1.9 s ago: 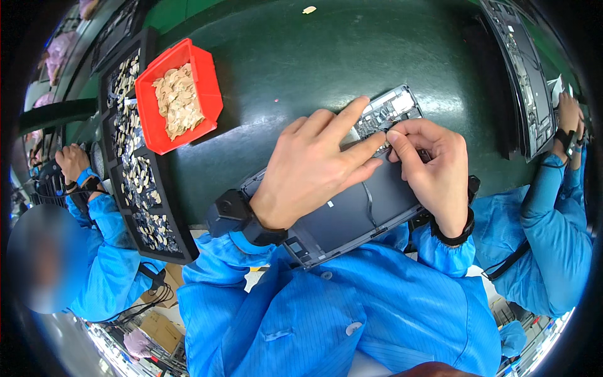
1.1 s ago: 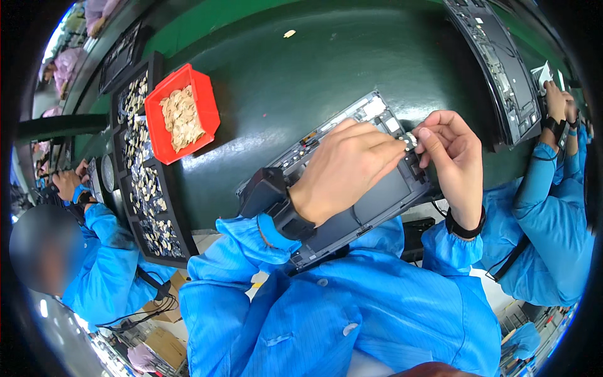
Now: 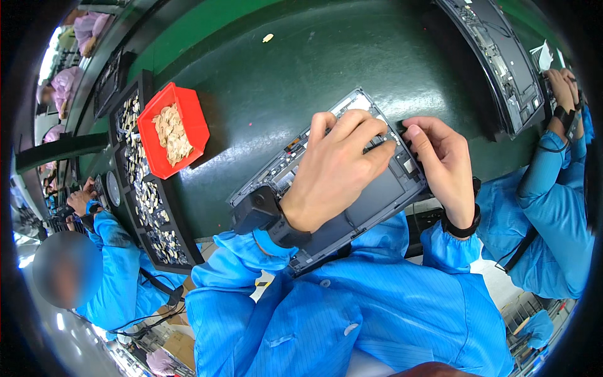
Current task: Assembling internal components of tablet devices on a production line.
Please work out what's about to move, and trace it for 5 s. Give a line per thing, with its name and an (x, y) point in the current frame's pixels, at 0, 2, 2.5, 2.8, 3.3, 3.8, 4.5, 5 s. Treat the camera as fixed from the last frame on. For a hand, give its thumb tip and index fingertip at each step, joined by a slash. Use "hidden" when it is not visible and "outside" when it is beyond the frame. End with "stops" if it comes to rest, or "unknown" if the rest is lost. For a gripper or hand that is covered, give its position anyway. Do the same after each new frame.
open tablet chassis: (332, 184) hidden (485, 48) stops
open tablet chassis: hidden outside (367, 103) (319, 133) (313, 132) stops
small black flex cable: hidden hidden hidden (139, 202) (131, 195) (212, 196) (249, 184) (242, 172)
left hand: (380, 165)/(388, 147) (247, 217)/(237, 206) (153, 186)/(152, 184) (140, 193)/(136, 194) (126, 193)/(126, 191) (200, 203)/(198, 184) (241, 196)/(231, 180) (234, 185)/(222, 167)

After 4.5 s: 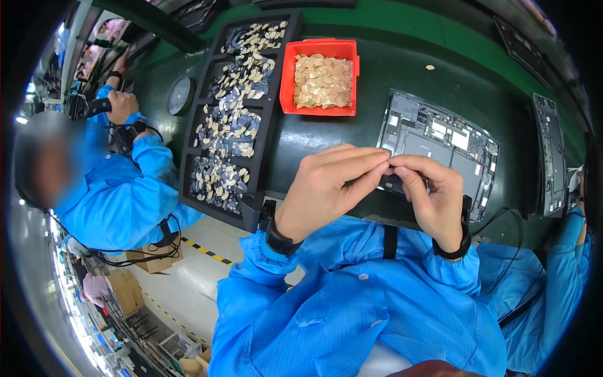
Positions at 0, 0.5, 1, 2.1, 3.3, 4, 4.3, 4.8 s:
open tablet chassis: (439, 156) (439, 156) (439, 156) (439, 156) (439, 156) (423, 200) (418, 205) (418, 205)
small black flex cable: (391, 164) (392, 151) (393, 140) (388, 121) (436, 156) (474, 204) (465, 185) (459, 187)
beige adhesive backing scrap: hidden hidden hidden (391, 122) (327, 163) stops
left hand: (379, 170)/(384, 152) (377, 157)/(381, 137) (343, 103)/(342, 84) (353, 112)/(353, 99) (427, 160)/(427, 152) (429, 194)/(454, 176) (432, 197)/(453, 181) (429, 203)/(451, 186)
right hand: (397, 170)/(389, 159) (397, 160)/(391, 145) (399, 142)/(395, 124) (401, 139)/(397, 125) (443, 156)/(436, 135) (476, 202)/(476, 199) (468, 187)/(469, 185) (463, 189)/(463, 187)

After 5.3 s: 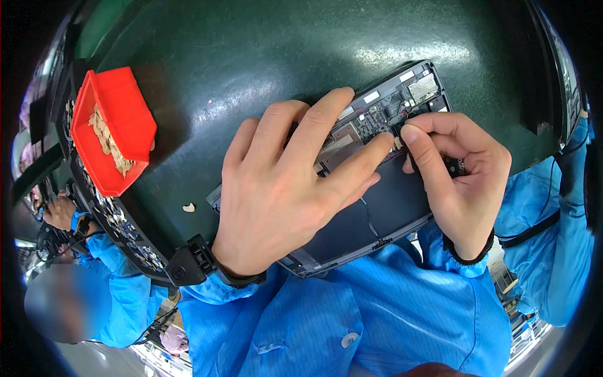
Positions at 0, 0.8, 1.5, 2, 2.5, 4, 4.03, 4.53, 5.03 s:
open tablet chassis: (344, 175) (344, 175) (344, 175) (344, 175) (344, 175) (344, 175) (344, 175) (347, 166) (361, 132)
small black flex cable: (399, 130) (402, 131) (396, 134) (405, 142) (451, 150) (439, 149) (438, 149) hidden hidden
left hand: (351, 181)/(380, 139) (351, 178)/(386, 139) (348, 184)/(380, 142) (347, 176)/(379, 135) (422, 170)/(439, 143) (419, 167)/(434, 152) (418, 167)/(434, 151) (425, 185)/(431, 139) (429, 240)/(464, 199)
right hand: (408, 133)/(409, 126) (410, 129)/(410, 121) (406, 135)/(405, 128) (411, 134)/(407, 122) (465, 127)/(463, 94) (477, 138)/(478, 127) (477, 138)/(477, 127) (451, 134)/(451, 130) (503, 128)/(495, 100)

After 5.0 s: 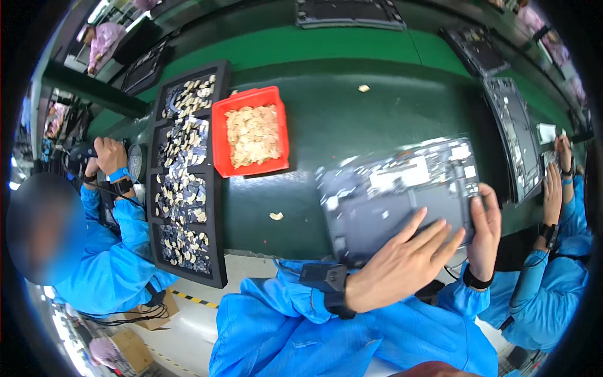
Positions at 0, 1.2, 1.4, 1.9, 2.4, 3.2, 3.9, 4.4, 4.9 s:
open tablet chassis: (400, 200) (517, 138) stops
open tablet chassis: (349, 12) (351, 4) (404, 10) (418, 171) (406, 164) (388, 183) stops
small black flex cable: hidden hidden hidden hidden hidden (255, 182) (331, 196) (330, 201) (332, 193)
left hand: (433, 266)/(453, 235) (366, 237)/(368, 222) (345, 246)/(342, 234) (192, 180)/(183, 170) (194, 168)/(191, 161) (219, 190)/(224, 181) (314, 217)/(310, 200) (320, 215)/(317, 197) (259, 153)/(253, 143)
right hand: (475, 200)/(472, 187) (398, 21)/(397, 4) (475, 23)/(466, 10) (489, 173)/(492, 153) (469, 174)/(466, 156) (394, 182)/(377, 157) (346, 202)/(337, 189) (343, 211)/(332, 200) (342, 199)/(330, 192)

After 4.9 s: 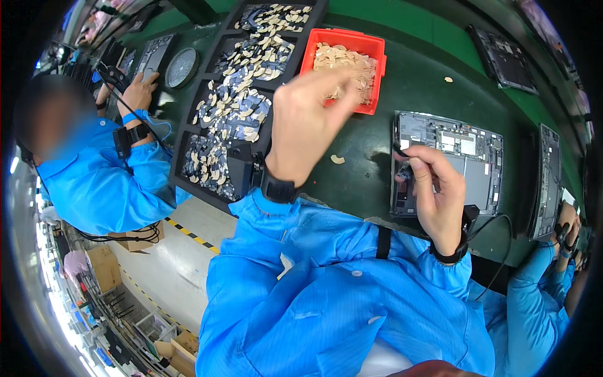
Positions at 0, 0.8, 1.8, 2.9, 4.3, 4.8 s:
small black flex cable: (402, 156) (421, 152) (410, 167) (419, 137) (469, 178) (469, 178)
left hand: (351, 89)/(350, 77) (324, 210)/(335, 202) (399, 172)/(406, 156) (393, 124)/(387, 110) (447, 191)/(464, 175) (446, 192)/(462, 177)
right hand: (409, 165)/(400, 154) (428, 159)/(422, 148) (411, 176)/(408, 156) (426, 162)/(422, 131) (475, 180)/(472, 179) (475, 179)/(473, 179)

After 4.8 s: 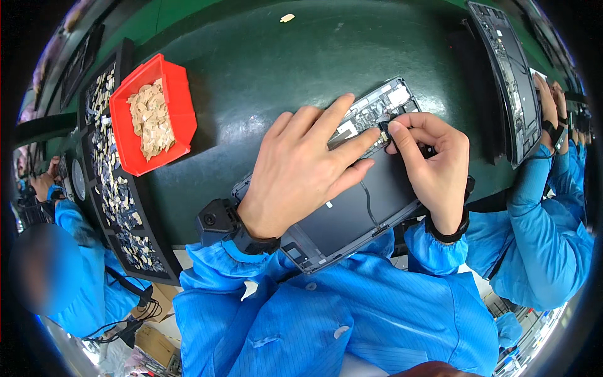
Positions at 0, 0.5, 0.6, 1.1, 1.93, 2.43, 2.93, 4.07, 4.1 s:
open tablet chassis: (337, 181) (337, 181) (337, 181) (337, 181) (337, 181) (337, 181) (337, 181) (360, 114) (370, 84)
small black flex cable: (385, 128) (385, 128) (385, 128) (385, 128) (413, 137) (422, 146) (420, 146) hidden hidden
left hand: (358, 163)/(371, 135) (359, 162)/(371, 134) (359, 162)/(371, 134) (361, 162)/(372, 133) (391, 160)/(395, 129) (403, 160)/(411, 145) (404, 155)/(407, 143) (394, 228)/(418, 185) (391, 240)/(416, 201)
right hand: (394, 126)/(394, 124) (394, 125)/(395, 124) (394, 125)/(394, 123) (393, 126)/(393, 124) (428, 123)/(430, 103) (449, 124)/(453, 102) (441, 124)/(443, 107) (464, 87)/(457, 84) (486, 62)/(476, 54)

